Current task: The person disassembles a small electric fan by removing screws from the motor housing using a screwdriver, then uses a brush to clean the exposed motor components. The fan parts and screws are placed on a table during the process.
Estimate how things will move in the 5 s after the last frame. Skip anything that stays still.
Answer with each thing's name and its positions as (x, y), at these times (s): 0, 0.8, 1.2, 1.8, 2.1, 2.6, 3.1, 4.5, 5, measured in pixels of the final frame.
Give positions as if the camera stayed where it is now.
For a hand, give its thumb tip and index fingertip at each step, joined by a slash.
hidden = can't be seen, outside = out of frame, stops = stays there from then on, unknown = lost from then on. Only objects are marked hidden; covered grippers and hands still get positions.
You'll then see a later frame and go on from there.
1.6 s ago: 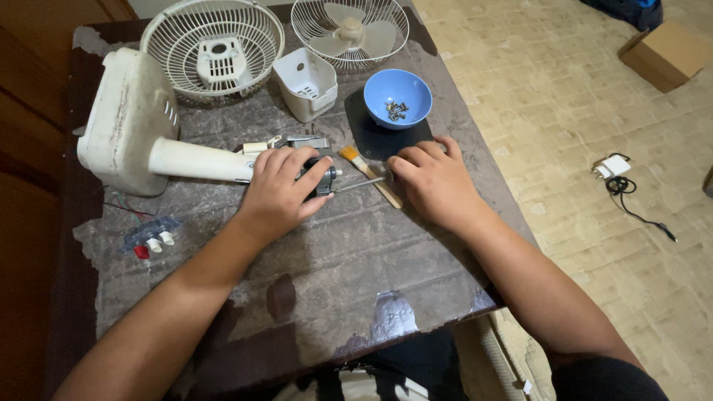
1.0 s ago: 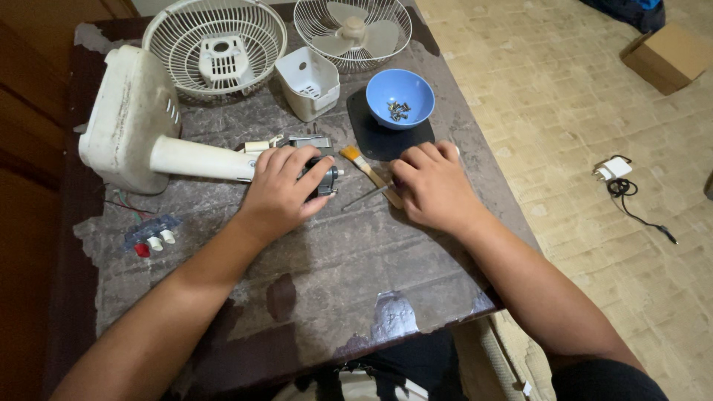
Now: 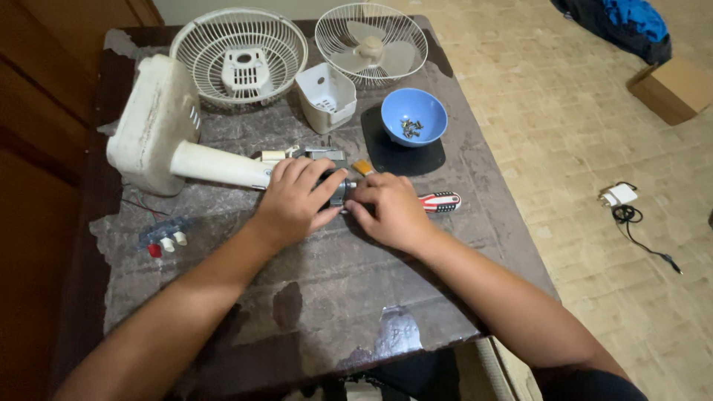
dark gearbox cover with white knob: (345, 189) (345, 189) (345, 189) (345, 189) (345, 189) (355, 189) (352, 189) (370, 150) (381, 152)
small metal screw: (347, 201) (349, 200) (375, 180) hidden hidden hidden hidden hidden hidden
right hand: (347, 206)/(352, 202) (355, 204)/(357, 196) (384, 179)/(388, 173) (427, 135)/(433, 129) (419, 139)/(425, 130) (358, 208)/(356, 168) (356, 204)/(357, 176) (377, 156)/(376, 148) (382, 177)/(381, 157)

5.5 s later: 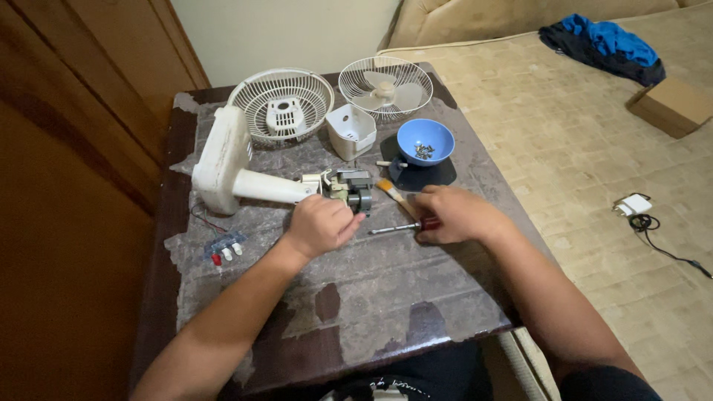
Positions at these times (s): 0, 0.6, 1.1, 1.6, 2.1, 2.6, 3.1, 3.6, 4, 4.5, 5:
screwdriver with red, white and black handle: (419, 225) (416, 223) (428, 204) (428, 209) (453, 218) stops
left hand: (361, 219)/(340, 223) (311, 187)/(304, 175) (319, 192)/(302, 188) (303, 215)/(304, 180) (304, 206)/(304, 183) (308, 209)/(308, 188) (306, 219)/(315, 199) (300, 221)/(318, 186) (292, 186)/(298, 149) (280, 176)/(278, 131) (264, 169)/(271, 124)
right hand: (420, 241)/(423, 216) (424, 232)/(420, 217) (437, 216)/(441, 207) (437, 217)/(441, 205) (391, 230)/(388, 197) (390, 229)/(390, 175) (384, 230)/(360, 219) (353, 241)/(351, 178) (282, 174)/(301, 105) (229, 129)/(292, 99) (215, 124)/(265, 66)

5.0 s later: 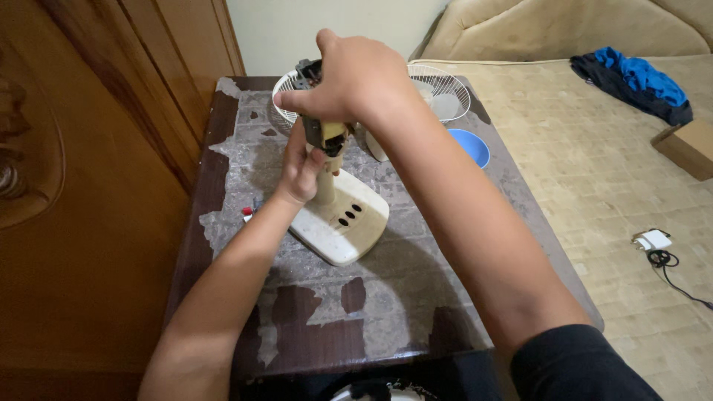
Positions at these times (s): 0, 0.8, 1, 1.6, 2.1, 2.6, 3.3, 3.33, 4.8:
white fan body with exposed motor: (325, 176) (324, 172) (321, 163) (327, 175) (328, 183) (326, 179) (319, 190) stops
small wooden-handled brush: (438, 201) (438, 201) (427, 196) (433, 192) (430, 207) (458, 105) (390, 105) (388, 107) (383, 114)
left hand: (317, 154)/(324, 113) (325, 157)/(318, 117) (338, 153)/(315, 123) (338, 163)/(336, 160) (332, 170)/(339, 161) (331, 175)/(334, 160) (335, 122)/(295, 123) (336, 124)/(295, 127) (330, 113)/(308, 118)
right hand: (282, 105)/(332, 56) (384, 119)/(393, 118) (425, 200)/(440, 190) (440, 211)/(441, 205) (432, 202)/(434, 199) (467, 111)/(479, 91) (403, 109)/(398, 96) (401, 109)/(394, 99) (402, 103)/(391, 104)

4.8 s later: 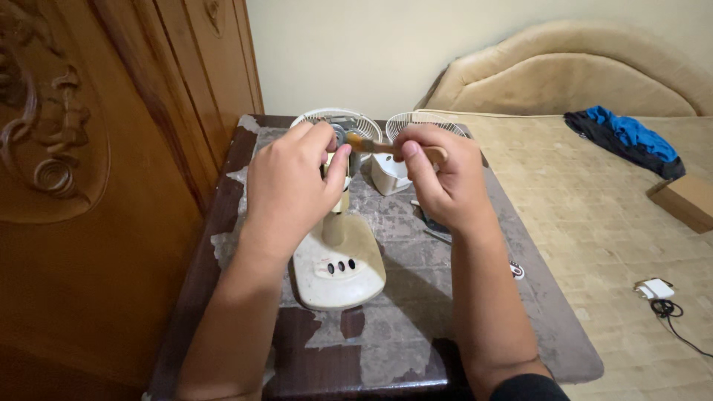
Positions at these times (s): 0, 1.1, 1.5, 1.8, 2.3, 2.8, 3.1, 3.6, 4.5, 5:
small wooden-handled brush: (393, 149) (391, 142) (400, 134) (396, 153) (396, 144) (396, 145) (393, 144) (392, 149) (391, 158) (393, 157)
left hand: (348, 150)/(330, 153) (345, 159)/(346, 144) (355, 180)/(354, 151) (359, 183)/(356, 152) (357, 189)/(359, 146) (344, 200)/(343, 129) (338, 160)/(339, 136) (344, 156)/(342, 145) (348, 158)/(336, 150) (350, 157)/(342, 145)

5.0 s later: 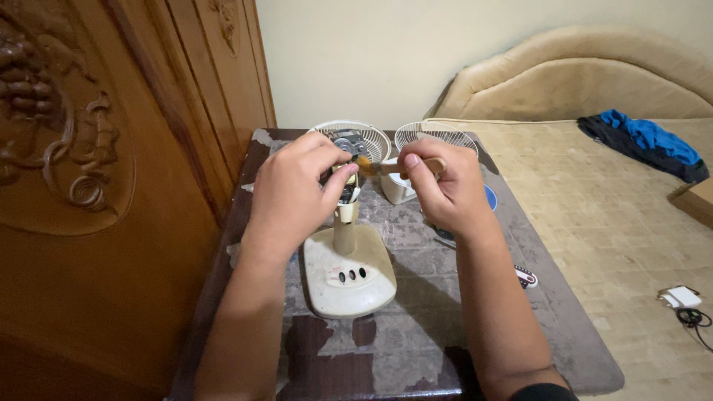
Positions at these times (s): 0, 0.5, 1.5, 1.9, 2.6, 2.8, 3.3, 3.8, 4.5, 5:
small wooden-handled brush: (398, 167) (398, 160) (394, 170) (394, 171) (398, 166) (397, 155) (393, 168) (396, 160) (393, 161) (392, 152)
left hand: (357, 168)/(349, 156) (352, 166)/(350, 154) (351, 169)/(352, 155) (352, 169)/(352, 154) (358, 211)/(341, 125) (353, 212)/(331, 120) (346, 207)/(330, 128) stops
right hand: (410, 156)/(403, 163) (409, 153)/(402, 158) (405, 155)/(398, 161) (404, 156)/(397, 162) (410, 150)/(401, 155) (410, 149)/(401, 152) (405, 153)/(398, 162) (408, 150)/(399, 157) (405, 150)/(396, 156) (407, 147)/(398, 149)

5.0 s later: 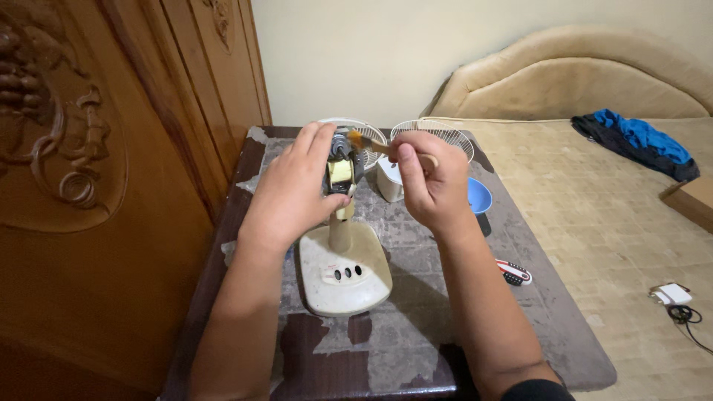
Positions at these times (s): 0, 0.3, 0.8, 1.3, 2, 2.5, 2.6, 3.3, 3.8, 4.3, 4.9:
small wooden-handled brush: (390, 150) (394, 152) (397, 144) (391, 163) (391, 164) (392, 160) (396, 157) (397, 154) (392, 164) (387, 170) (392, 158)

